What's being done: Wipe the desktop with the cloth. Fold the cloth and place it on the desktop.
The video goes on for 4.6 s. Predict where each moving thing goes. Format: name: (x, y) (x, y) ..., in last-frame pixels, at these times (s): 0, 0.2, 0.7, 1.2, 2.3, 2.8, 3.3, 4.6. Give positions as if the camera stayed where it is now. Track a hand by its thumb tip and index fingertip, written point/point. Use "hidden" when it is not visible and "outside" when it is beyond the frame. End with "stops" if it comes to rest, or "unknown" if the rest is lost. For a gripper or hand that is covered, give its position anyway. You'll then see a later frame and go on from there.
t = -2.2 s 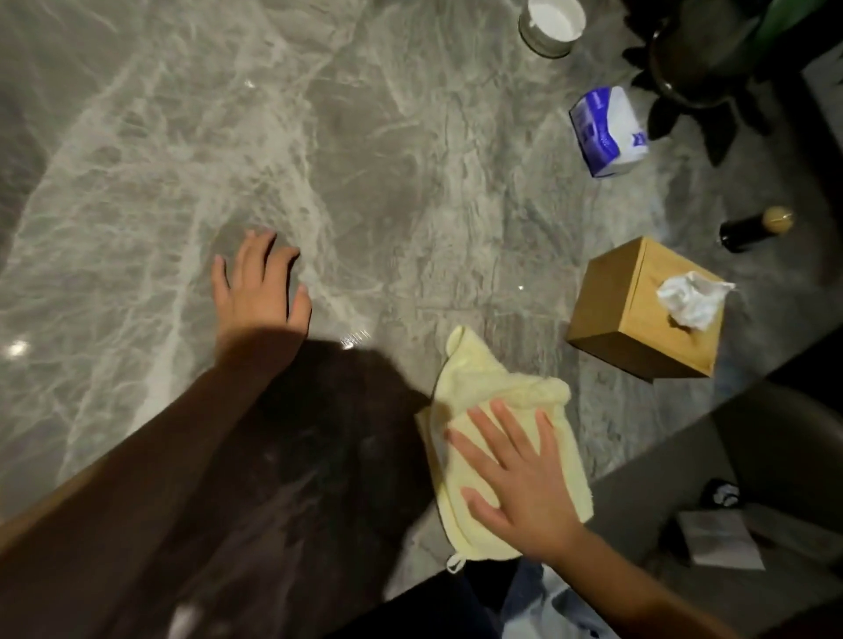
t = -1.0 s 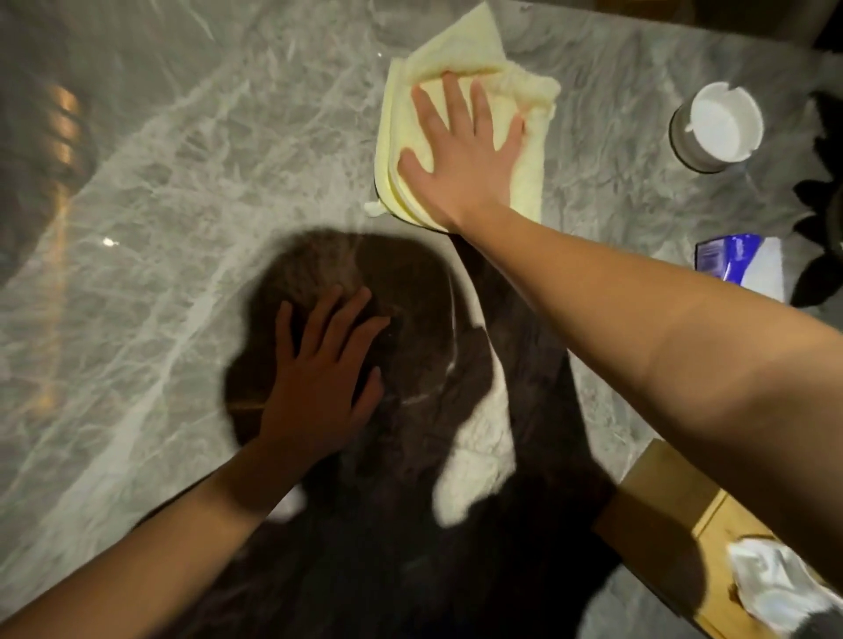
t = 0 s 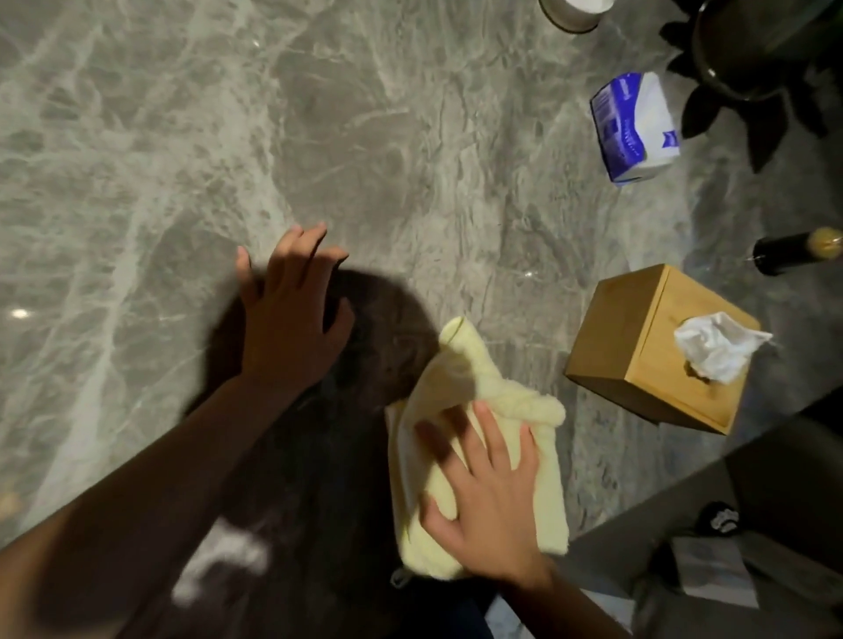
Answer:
yellow cloth: (477, 461) (499, 340) (488, 34) (479, 63) (233, 476) (172, 495) (204, 478) (162, 523)
left hand: (344, 302)/(339, 257) (375, 264)/(373, 221) (398, 250)/(394, 198) (401, 249)/(395, 199) (114, 426)/(139, 385) (128, 479)/(85, 412) (189, 601)/(182, 506) outside/(162, 606)
right hand: (421, 493)/(427, 427) (441, 352)/(478, 287) (443, 36)/outside (426, 87)/(435, 32) (172, 552)/(148, 462) (199, 474)/(181, 445) (301, 528)/(274, 494) (272, 536)/(272, 511)

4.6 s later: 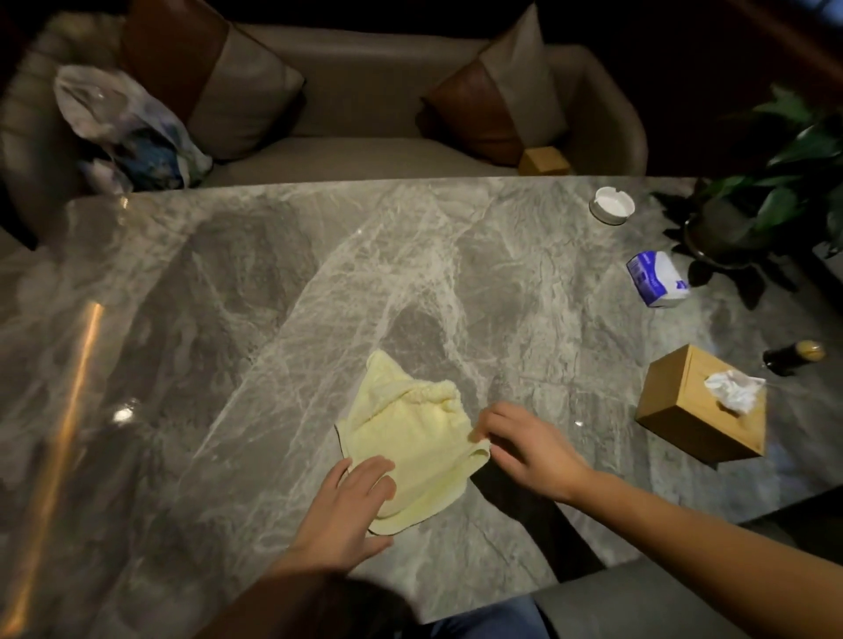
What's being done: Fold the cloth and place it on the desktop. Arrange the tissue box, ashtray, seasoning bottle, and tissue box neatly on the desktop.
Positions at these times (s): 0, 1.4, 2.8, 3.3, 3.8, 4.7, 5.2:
yellow cloth: (411, 445) (417, 429) (391, 358) (393, 375) (396, 369) (355, 369) (355, 369)
left hand: (390, 566)/(389, 515) (395, 392)/(389, 380) (358, 343)/(368, 340) (367, 384)/(358, 342) (390, 342)/(372, 296) (633, 239)/(600, 187) (708, 266)/(676, 224)
right hand: (483, 444)/(476, 440) (428, 312)/(432, 318) (451, 333)/(447, 332) (431, 348)/(427, 337) (433, 347)/(438, 308) (676, 251)/(673, 213) (709, 287)/(711, 251)

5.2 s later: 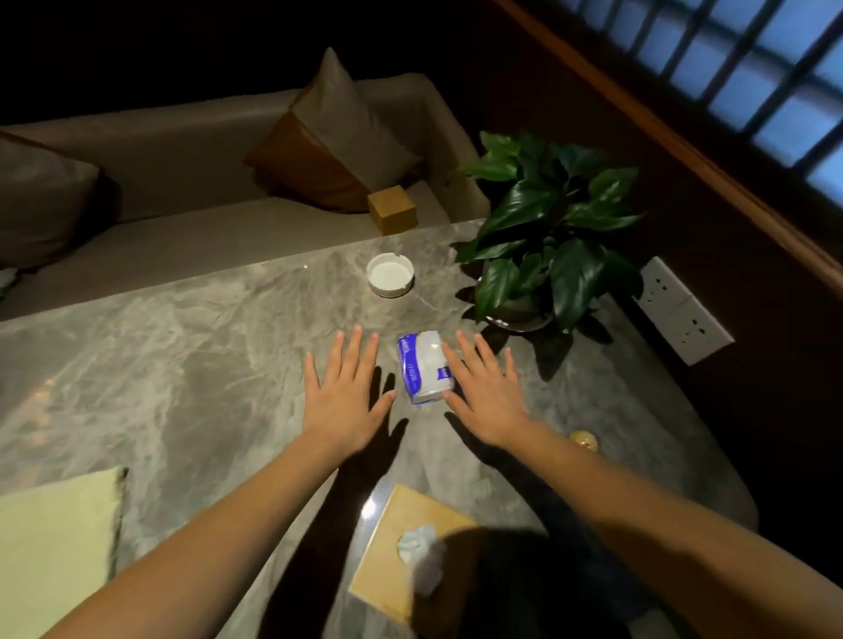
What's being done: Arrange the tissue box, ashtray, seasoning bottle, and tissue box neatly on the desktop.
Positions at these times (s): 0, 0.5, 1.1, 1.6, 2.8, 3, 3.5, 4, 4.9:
blue and white tissue pack: (425, 365) (426, 366) (446, 351) (446, 356) (455, 343) (448, 345) stops
white ashtray: (390, 274) (390, 274) (390, 274) (410, 267) (427, 277) stops
dark seasoning bottle with wooden cap: (582, 443) (582, 443) (582, 443) (582, 443) (582, 443) (582, 443) (576, 424) (575, 410) (575, 410)
wooden tissue box: (416, 560) (416, 560) (416, 560) (416, 560) (416, 560) (416, 560) (416, 560) (416, 560) (432, 530)
left hand: (394, 385)/(369, 329) (420, 387)/(402, 351) (404, 315)/(385, 303) (401, 285)/(391, 265) (462, 339)/(455, 305) (528, 413)/(528, 411) (574, 420)/(583, 426) (501, 388)/(483, 373) (402, 497)/(413, 514)
right hand: (445, 387)/(448, 339) (444, 373)/(447, 334) (469, 339)/(475, 343) (468, 350)/(472, 351) (548, 370)/(542, 376) (586, 395)/(581, 415) (580, 404)/(570, 411) (587, 370)/(583, 360) (470, 519)/(469, 534)

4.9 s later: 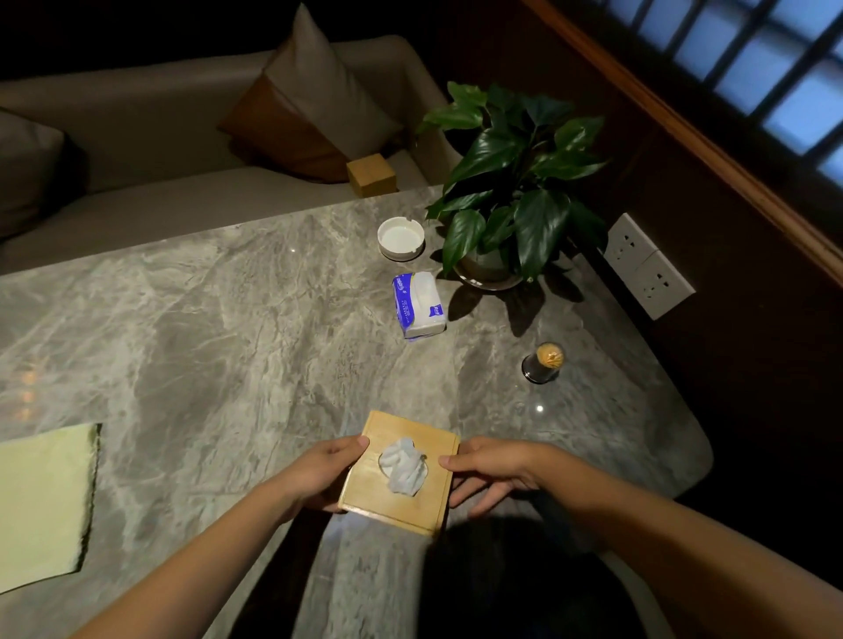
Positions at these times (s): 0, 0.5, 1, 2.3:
wooden tissue box: (400, 472) (436, 400) (453, 381) (461, 372)
left hand: (370, 440)/(382, 456) (429, 348)/(433, 354) (461, 329)/(465, 329) (412, 306)/(384, 301)
right hand: (437, 460)/(438, 476) (467, 410)/(458, 421) (478, 393)/(461, 404) (487, 386)/(477, 408)

